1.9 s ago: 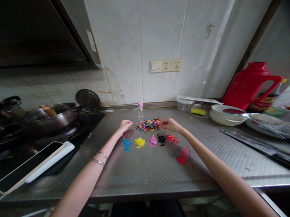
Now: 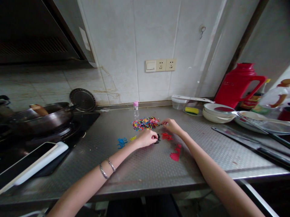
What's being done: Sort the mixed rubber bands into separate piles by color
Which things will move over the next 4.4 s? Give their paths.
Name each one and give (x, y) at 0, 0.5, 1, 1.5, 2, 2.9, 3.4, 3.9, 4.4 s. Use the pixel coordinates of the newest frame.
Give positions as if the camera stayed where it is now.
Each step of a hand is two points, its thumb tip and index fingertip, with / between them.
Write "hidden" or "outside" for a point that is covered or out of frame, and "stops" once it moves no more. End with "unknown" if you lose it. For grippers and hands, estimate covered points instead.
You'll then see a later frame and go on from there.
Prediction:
left hand: (156, 140)/(158, 140) (144, 126)/(144, 127) (134, 122)/(134, 123) (136, 123)/(136, 124) (157, 124)/(158, 124) (159, 126)/(160, 127) (151, 131)/(152, 131) (128, 123)/(127, 124) (128, 124)/(128, 125)
right hand: (165, 125)/(161, 124) (161, 126)/(158, 124) (161, 124)/(158, 122) (162, 128)/(158, 127) (171, 124)/(168, 123) (171, 125)/(168, 124) (170, 125)/(168, 125) (159, 126)/(158, 125) (159, 125)/(159, 125)

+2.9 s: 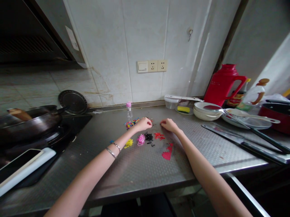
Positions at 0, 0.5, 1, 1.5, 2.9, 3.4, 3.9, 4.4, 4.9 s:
yellow rubber band: hidden hidden (150, 125) (150, 125) (125, 140) hidden hidden hidden hidden
left hand: (151, 126)/(152, 127) (143, 132)/(144, 132) (119, 124)/(120, 125) (120, 126)/(120, 127) (119, 126)/(120, 127) (125, 126)/(125, 125) (125, 125)/(126, 125) (126, 124)/(125, 126) (122, 123)/(124, 124)
right hand: (162, 124)/(160, 124) (162, 125)/(160, 125) (151, 127)/(151, 125) (151, 125)/(151, 125) (128, 140)/(125, 140) (145, 121)/(144, 122) (149, 121)/(149, 122) stops

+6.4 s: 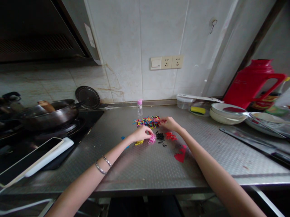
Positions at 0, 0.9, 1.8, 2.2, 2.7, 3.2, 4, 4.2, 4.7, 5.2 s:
black rubber band: hidden hidden hidden hidden hidden hidden (138, 125) (140, 124) (162, 133) hidden
left hand: (152, 137)/(154, 137) (143, 124)/(143, 124) (140, 128)/(140, 129) (139, 129)/(140, 129) (136, 128)/(137, 128) (138, 127)/(139, 128) (138, 126)/(138, 126) (140, 125)/(141, 125) (158, 135)/(162, 134) (157, 132)/(160, 130)
right hand: (161, 124)/(158, 123) (160, 122)/(159, 123) (162, 128)/(160, 128) (162, 128)/(160, 128) (162, 128)/(161, 128) (162, 128)/(161, 129) (162, 128)/(161, 128) (163, 127)/(161, 128) (165, 122)/(162, 122) (163, 124)/(162, 123)

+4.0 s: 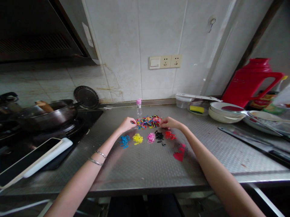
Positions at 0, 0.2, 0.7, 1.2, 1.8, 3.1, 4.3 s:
black rubber band: (137, 124) (139, 123) (160, 132) hidden hidden hidden hidden
left hand: (137, 125)/(137, 125) (139, 125)/(140, 124) (157, 134)/(161, 133) (156, 131)/(159, 129) (140, 120)/(141, 119) (136, 128)/(136, 129) (148, 125)/(148, 127)
right hand: (161, 127)/(160, 128) (162, 126)/(160, 127) (164, 122)/(161, 121) (162, 123)/(161, 122) (165, 120)/(163, 120) (166, 122)/(165, 122) (161, 123)/(159, 122)

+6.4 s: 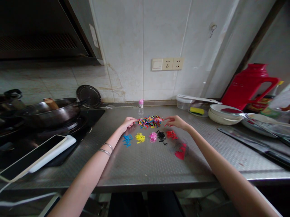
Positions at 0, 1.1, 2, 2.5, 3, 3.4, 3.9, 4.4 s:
blue rubber band: hidden (138, 122) (137, 125) (129, 133) hidden hidden hidden hidden
left hand: (137, 121)/(137, 122) (139, 122)/(139, 123) (136, 126)/(137, 126) (129, 132)/(127, 132) (132, 122)/(129, 124) stops
right hand: (167, 124)/(164, 120) (165, 123)/(162, 124) (161, 123)/(158, 123) (156, 125)/(152, 125) unknown

